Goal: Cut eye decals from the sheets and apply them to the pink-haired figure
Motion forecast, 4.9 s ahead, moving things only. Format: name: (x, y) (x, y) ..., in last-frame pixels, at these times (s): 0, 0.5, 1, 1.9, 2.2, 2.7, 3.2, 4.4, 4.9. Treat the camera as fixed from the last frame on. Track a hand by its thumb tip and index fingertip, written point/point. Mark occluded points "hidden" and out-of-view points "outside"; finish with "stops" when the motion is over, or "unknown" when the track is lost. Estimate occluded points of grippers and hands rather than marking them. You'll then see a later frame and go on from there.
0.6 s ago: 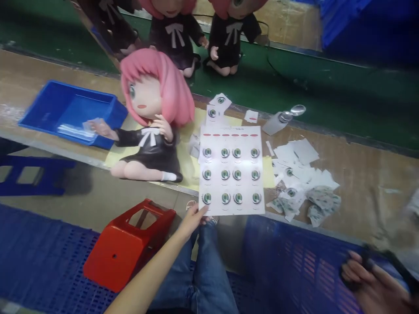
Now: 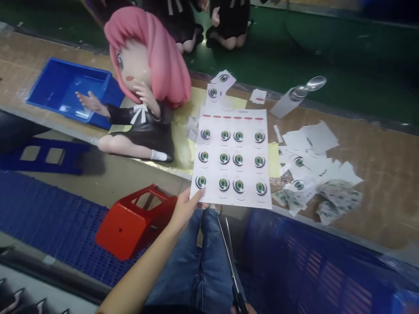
sheet of green eye decals: (232, 158) (234, 162) (235, 160) (234, 160) (235, 160) (237, 161) (237, 158) (233, 162) (236, 166)
black-handled scissors: (274, 252) (216, 240) (214, 240) (211, 234) (211, 233) (209, 233) (209, 228) (209, 211) (214, 192)
left hand: (207, 189)/(205, 191) (207, 198)/(205, 206) (196, 196)/(202, 207) (197, 196)/(201, 207) (191, 195)/(202, 208) (206, 191)/(206, 196) (206, 189)/(204, 197) (205, 193)/(202, 199) (206, 195)/(204, 200)

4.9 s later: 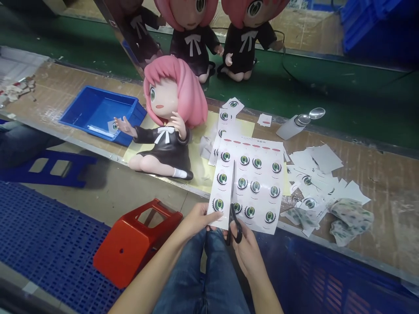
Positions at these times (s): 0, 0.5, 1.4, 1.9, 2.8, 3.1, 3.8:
sheet of green eye decals: (249, 183) (250, 185) (250, 185) (247, 181) (253, 172) (255, 171) (257, 176)
black-handled scissors: (232, 209) (235, 195) (232, 188) (227, 184) (263, 158) (268, 152) (267, 155)
left hand: (226, 212)/(222, 217) (228, 212)/(222, 217) (223, 209)/(217, 214) (215, 203)/(211, 209) (219, 204)/(216, 215) (213, 200)/(208, 212) (214, 194)/(207, 207)
right hand: (231, 220)/(224, 216) (234, 205)/(227, 203) (228, 193)/(223, 191) (224, 187)/(220, 188) (280, 156)/(265, 168) (288, 148)/(270, 161) (278, 153)/(270, 166)

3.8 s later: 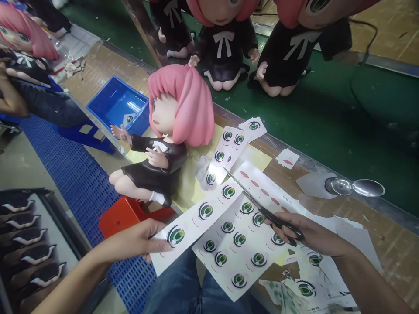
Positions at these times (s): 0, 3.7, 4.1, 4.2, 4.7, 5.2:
sheet of green eye decals: (241, 234) (246, 238) (247, 263) stops
black-handled scissors: (265, 212) hidden outside outside outside outside
strip of three eye decals: (195, 222) (226, 158) stops
left hand: (174, 248)/(166, 253) (206, 250)/(206, 248) (209, 282)/(203, 278) (208, 294)/(203, 283) stops

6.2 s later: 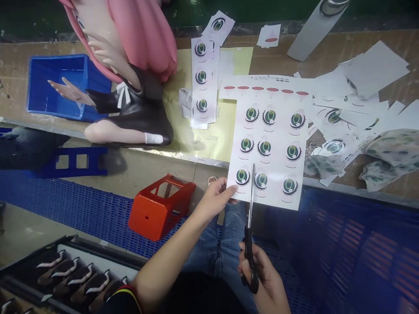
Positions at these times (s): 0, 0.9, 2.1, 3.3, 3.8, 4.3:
sheet of green eye decals: (269, 143) (263, 146) (280, 153) (278, 150) stops
black-handled scissors: (249, 234) (244, 215) (259, 187) (260, 181) (262, 179) (262, 200)
left hand: (244, 185)/(237, 188) (247, 180)/(245, 184) (257, 192)/(252, 197) (259, 141)/(250, 153) (264, 143)/(260, 153) (265, 135)/(261, 145)
right hand: (244, 256)/(238, 245) (238, 235)/(232, 225) (257, 203)/(247, 192) (257, 195)/(247, 201) (260, 193)/(247, 193) (255, 206)/(246, 192)

